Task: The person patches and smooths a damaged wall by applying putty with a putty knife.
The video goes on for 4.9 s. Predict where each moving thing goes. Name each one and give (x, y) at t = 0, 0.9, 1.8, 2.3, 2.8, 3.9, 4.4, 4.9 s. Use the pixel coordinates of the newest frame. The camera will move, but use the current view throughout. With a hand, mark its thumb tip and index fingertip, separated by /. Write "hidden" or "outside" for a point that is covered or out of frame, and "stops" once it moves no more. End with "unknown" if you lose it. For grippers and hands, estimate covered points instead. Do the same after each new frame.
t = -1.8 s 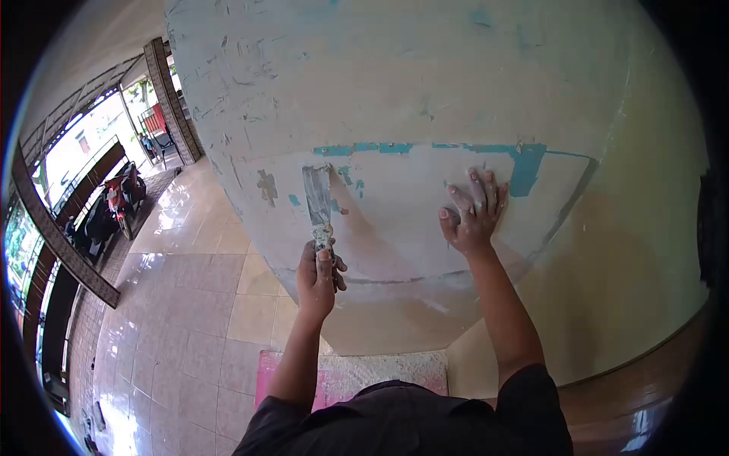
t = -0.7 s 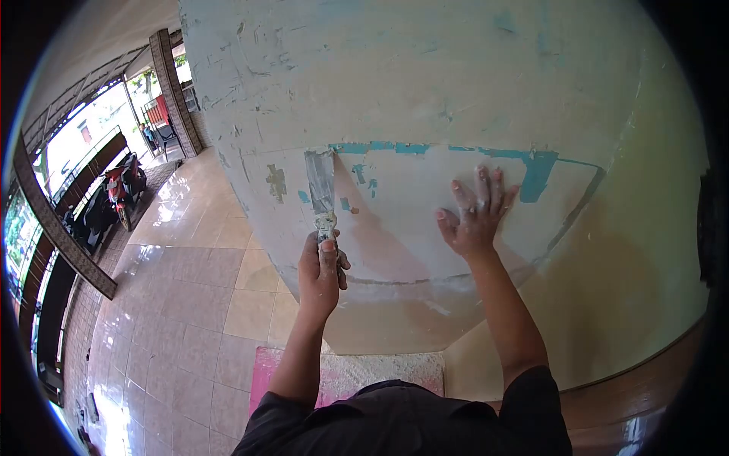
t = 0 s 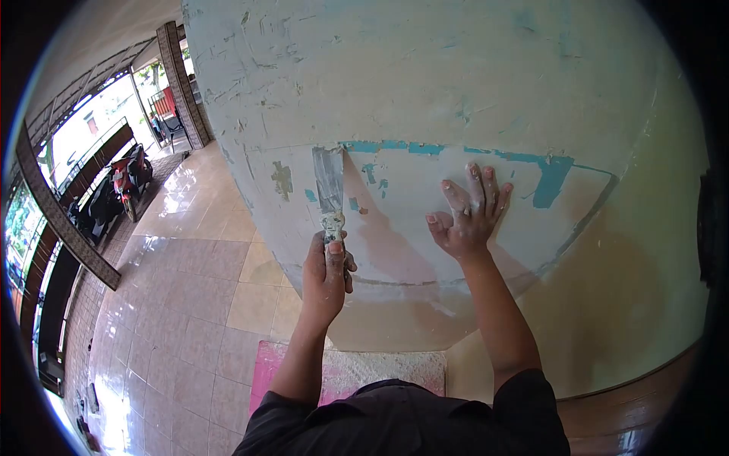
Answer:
putty knife with black and orange handle: (331, 210) (328, 211) (326, 210) (324, 209) (321, 210) (324, 208) (317, 211) (337, 205)
left hand: (333, 239)/(345, 237) (327, 240)/(340, 237) (325, 239)/(339, 237) (322, 240)/(336, 235) (320, 240)/(334, 238) (323, 239)/(337, 234) (313, 241)/(323, 237) (333, 236)/(337, 235)

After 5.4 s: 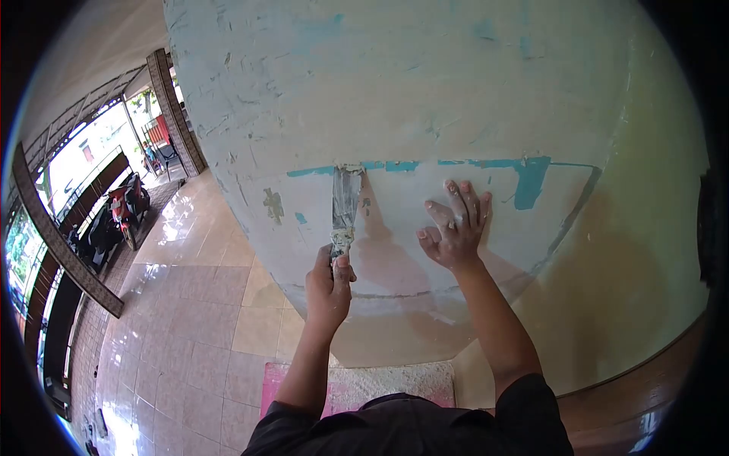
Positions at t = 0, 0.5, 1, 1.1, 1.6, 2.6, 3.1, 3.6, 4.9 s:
putty knife with black and orange handle: (343, 225) (365, 223) (392, 222) (398, 222) (418, 222) (430, 222) (437, 230) (476, 252) (537, 211)
left hand: (343, 254)/(345, 254) (374, 252)/(377, 249) (401, 250)/(400, 249) (408, 250)/(407, 248) (432, 249)/(428, 247) (440, 249)/(437, 248) (442, 260)/(441, 259) (489, 282)/(483, 272) (341, 241)/(314, 213)

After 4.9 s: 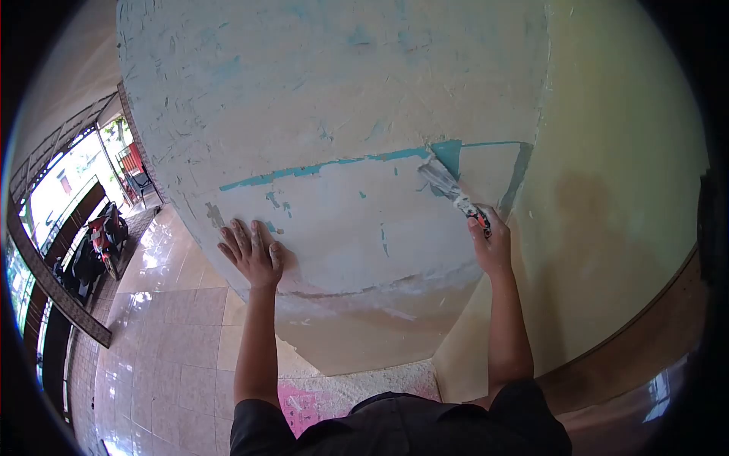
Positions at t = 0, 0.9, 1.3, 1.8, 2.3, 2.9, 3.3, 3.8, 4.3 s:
putty knife with black and orange handle: (456, 194) (425, 193) (406, 192) (386, 191) (369, 191) (335, 195) (317, 196) (315, 201) (300, 205)
left hand: (274, 243)/(250, 221) (268, 236)/(243, 212) stops
right hand: (470, 219)/(472, 209) (444, 214)/(449, 201) (424, 213)/(432, 198) (406, 210)/(412, 197) (389, 210)/(398, 193) (357, 212)/(367, 190) (339, 210)/(352, 197) (335, 219)/(349, 203) (321, 223)/(336, 207)

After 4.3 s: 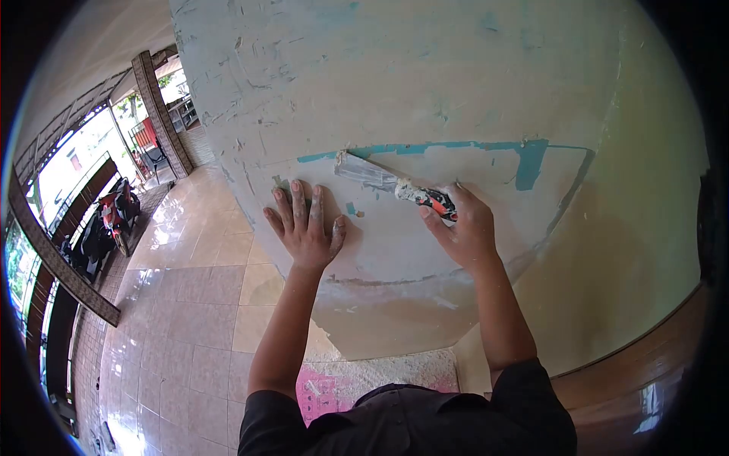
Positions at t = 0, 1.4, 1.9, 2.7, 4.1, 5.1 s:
putty knife with black and orange handle: (399, 187) (527, 217) (536, 208) (538, 206) (276, 247) (251, 226)
left hand: (340, 216)/(313, 187) (348, 229)/(316, 195) (354, 231)/(320, 196) (353, 236)/(321, 199) (277, 269)/(287, 259) (252, 246)/(264, 240)
right hand: (425, 209)/(440, 193) (519, 245)/(534, 231) (530, 238)/(542, 222) (535, 234)/(532, 226) (426, 213)/(438, 182) (399, 208)/(414, 181)

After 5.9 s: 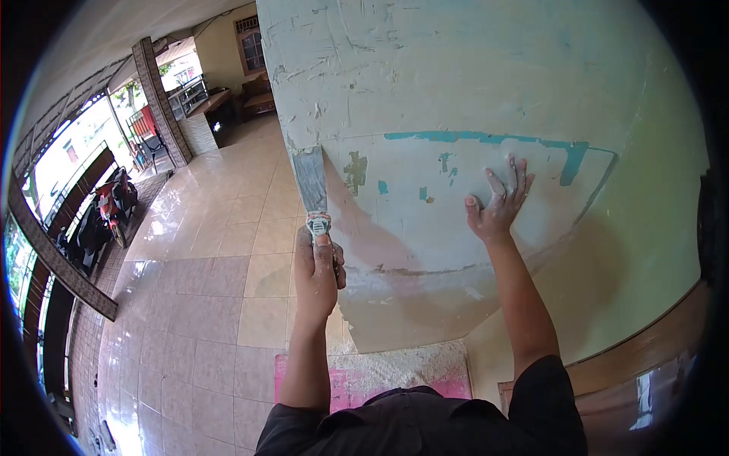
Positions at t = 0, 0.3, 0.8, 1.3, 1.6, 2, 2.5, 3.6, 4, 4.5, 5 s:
putty knife with black and orange handle: (317, 210) (317, 210) (318, 212) (317, 211) (320, 211) (318, 212) (317, 210) (320, 211) (332, 212) (338, 207) (347, 209)
left hand: (320, 233)/(330, 226) (318, 232)/(329, 224) (322, 234)/(331, 226) (320, 235)/(329, 227) (322, 233)/(333, 224) (320, 233)/(332, 225) (320, 231)/(330, 223) (321, 232)/(334, 224) (334, 234)/(343, 226) (341, 230)/(351, 224) (349, 232)/(358, 224)

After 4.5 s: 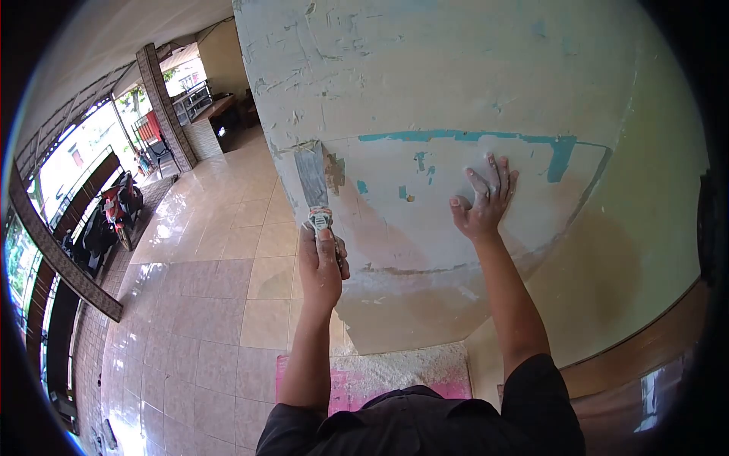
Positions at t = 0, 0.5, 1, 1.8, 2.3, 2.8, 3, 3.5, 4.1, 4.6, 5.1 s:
putty knife with black and orange handle: (319, 205) (327, 207) (337, 203) (357, 204) (285, 208) (319, 197) (347, 193) (457, 190) (541, 237) (563, 204) (562, 205)
left hand: (321, 227)/(332, 222) (328, 228)/(338, 221) (340, 225)/(348, 220) (359, 228)/(365, 221) (278, 229)/(289, 223) (311, 216)/(318, 218) (338, 213)/(341, 212) (456, 213)/(449, 210) (528, 250)/(530, 239) (479, 208)/(482, 183) (469, 209)/(476, 185)

